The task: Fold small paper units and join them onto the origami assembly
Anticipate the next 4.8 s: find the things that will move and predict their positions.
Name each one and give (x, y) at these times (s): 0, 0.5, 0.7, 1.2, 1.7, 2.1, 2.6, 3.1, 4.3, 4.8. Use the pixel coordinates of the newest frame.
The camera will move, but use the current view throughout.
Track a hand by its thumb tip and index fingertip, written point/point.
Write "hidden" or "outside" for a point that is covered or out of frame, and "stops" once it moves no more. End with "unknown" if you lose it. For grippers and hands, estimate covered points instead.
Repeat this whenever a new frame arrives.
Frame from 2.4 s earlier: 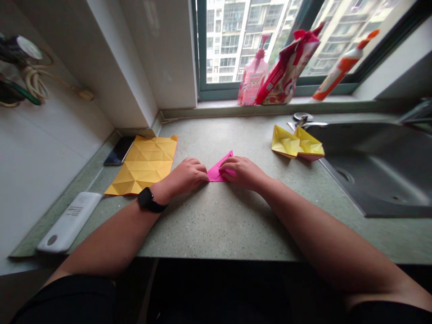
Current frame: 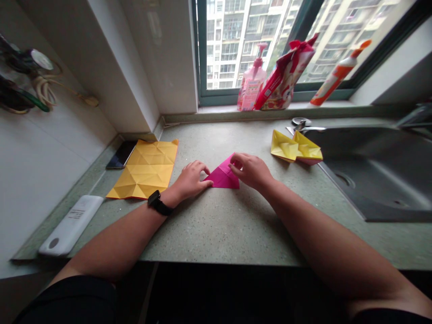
pink origami paper: (224, 176) (216, 156) (214, 153) (218, 160) (219, 172) (216, 174) (215, 178) (216, 183) (215, 180) (214, 179)
left hand: (211, 183)/(208, 177) (208, 175)/(207, 175) (209, 175)/(209, 176) (216, 175)/(214, 171) (215, 181)/(214, 181) (208, 179)/(217, 171) (215, 188)/(217, 188) (214, 189)/(215, 170) (211, 195)/(213, 191) (210, 182)/(212, 182)
right hand: (230, 166)/(231, 167) (221, 166)/(228, 166) (216, 169)/(225, 166) (226, 166)/(224, 157) (229, 168)/(223, 166) (225, 176)/(220, 173) (216, 186)/(211, 175) (214, 193)/(208, 171) (215, 189)/(214, 166) (220, 180)/(214, 181)

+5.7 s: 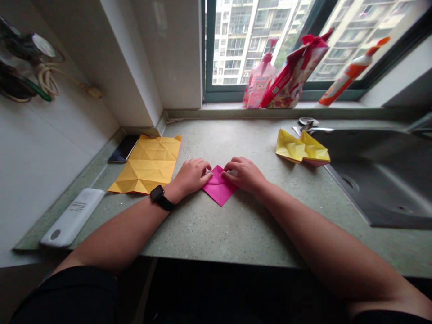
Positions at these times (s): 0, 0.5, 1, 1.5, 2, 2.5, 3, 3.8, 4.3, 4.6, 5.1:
pink origami paper: (219, 186) (220, 188) (221, 189) (220, 189) (222, 187) (223, 187) (221, 185) (222, 184) (219, 171) stops
left hand: (212, 175)/(210, 173) (216, 182)/(218, 181) (217, 184)/(220, 182) (217, 184)/(222, 181) (216, 184)/(220, 181) (218, 181)/(221, 179) (201, 186)/(207, 169) (214, 184)/(217, 166) (218, 173)/(218, 164) (213, 167)/(212, 169) (212, 170)/(212, 173)
right hand: (223, 174)/(224, 175) (221, 177)/(218, 173) (221, 179)/(220, 175) (221, 181)/(220, 175) (238, 184)/(229, 167) (226, 180)/(222, 173) (225, 180)/(223, 173) (225, 178)/(222, 173) (228, 168)/(224, 161) (227, 169)/(225, 166) (226, 170)/(222, 168)

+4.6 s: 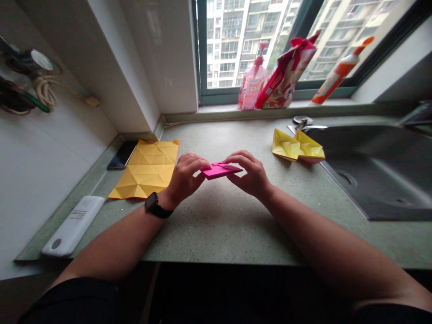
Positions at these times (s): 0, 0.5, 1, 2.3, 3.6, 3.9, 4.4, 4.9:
pink origami paper: (220, 170) (218, 170) (216, 175) (217, 176) (217, 179) (215, 180) (216, 180) (219, 180)
left hand: (210, 169)/(209, 171) (210, 172)/(210, 174) (197, 174)/(206, 175) (208, 184)/(211, 184) (212, 176)/(206, 182) (212, 176)/(206, 178) (215, 183)/(215, 183) (215, 184)/(214, 185)
right hand: (225, 171)/(222, 167) (224, 171)/(220, 170) (228, 171)/(226, 172) (226, 182)/(221, 179) (221, 179)/(214, 168) (219, 178)/(217, 178) (217, 183)/(217, 179) (224, 184)/(219, 173)

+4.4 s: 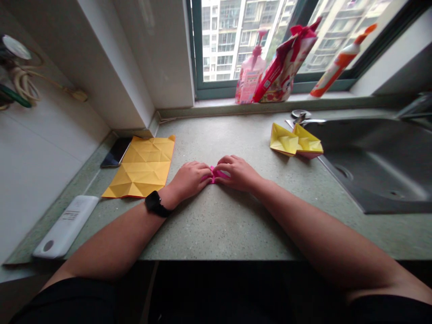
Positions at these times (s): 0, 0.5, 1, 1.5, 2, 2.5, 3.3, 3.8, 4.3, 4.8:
pink origami paper: (213, 176) (216, 176) (217, 176) (213, 176) (211, 177) (211, 176) (211, 169) (212, 160) (210, 167) (213, 168)
left hand: (213, 180)/(212, 180) (212, 181)/(211, 181) (211, 181)/(211, 181) (212, 181)/(211, 174) (194, 185)/(192, 173) (208, 184)/(206, 173) (206, 175)/(206, 172) (204, 168)/(203, 169) (209, 171)/(205, 162) (208, 168)/(206, 170)
right hand: (214, 179)/(214, 175) (221, 181)/(216, 170) (229, 168)/(223, 162) (215, 184)/(210, 171) (216, 183)/(211, 171) (216, 181)/(210, 169) (221, 172)/(216, 168) (218, 170)/(216, 146) (220, 167)/(219, 168) (220, 168)/(217, 169)

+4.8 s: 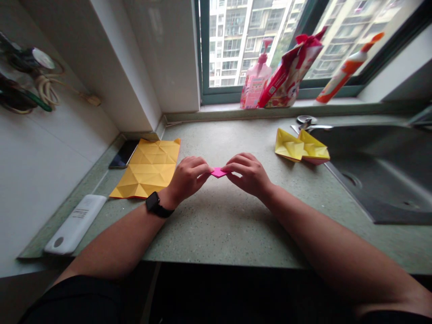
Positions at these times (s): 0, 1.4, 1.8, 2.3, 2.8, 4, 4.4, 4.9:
pink origami paper: (218, 172) (215, 168) (216, 170) (219, 166) (220, 165) (218, 179) stops
left hand: (213, 171)/(211, 174) (219, 179)/(215, 163) (221, 183)/(216, 165) (220, 178)/(214, 163) (210, 167)/(211, 161) (215, 182)/(216, 179) (217, 186)/(218, 179) (218, 190)/(218, 179)
right hand: (224, 172)/(222, 173) (217, 184)/(216, 165) (217, 185)/(216, 163) (224, 174)/(219, 159) (227, 169)/(224, 159) (220, 179)/(219, 178) (219, 186)/(217, 179) (219, 187)/(216, 174)

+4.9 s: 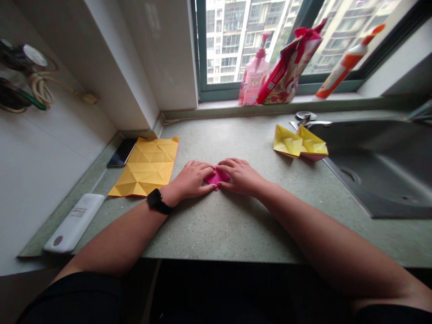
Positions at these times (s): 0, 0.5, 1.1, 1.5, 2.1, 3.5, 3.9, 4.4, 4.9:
pink origami paper: (217, 178) (216, 177) (218, 178) (217, 178) (217, 178) (215, 168) (214, 162) (216, 162) (214, 170)
left hand: (216, 187)/(216, 176) (215, 187)/(216, 167) (215, 186)/(219, 169) (216, 187)/(219, 168) (214, 193)/(214, 191) (211, 170)/(208, 169) (218, 176)/(210, 165) (213, 169)/(210, 153) (214, 172)/(211, 172)
right hand: (218, 185)/(214, 171) (216, 186)/(214, 169) (217, 186)/(214, 168) (222, 183)/(218, 184) (222, 186)/(219, 186) (217, 171)/(215, 162) (219, 167)/(215, 159) (223, 165)/(224, 163) (217, 172)/(215, 173)

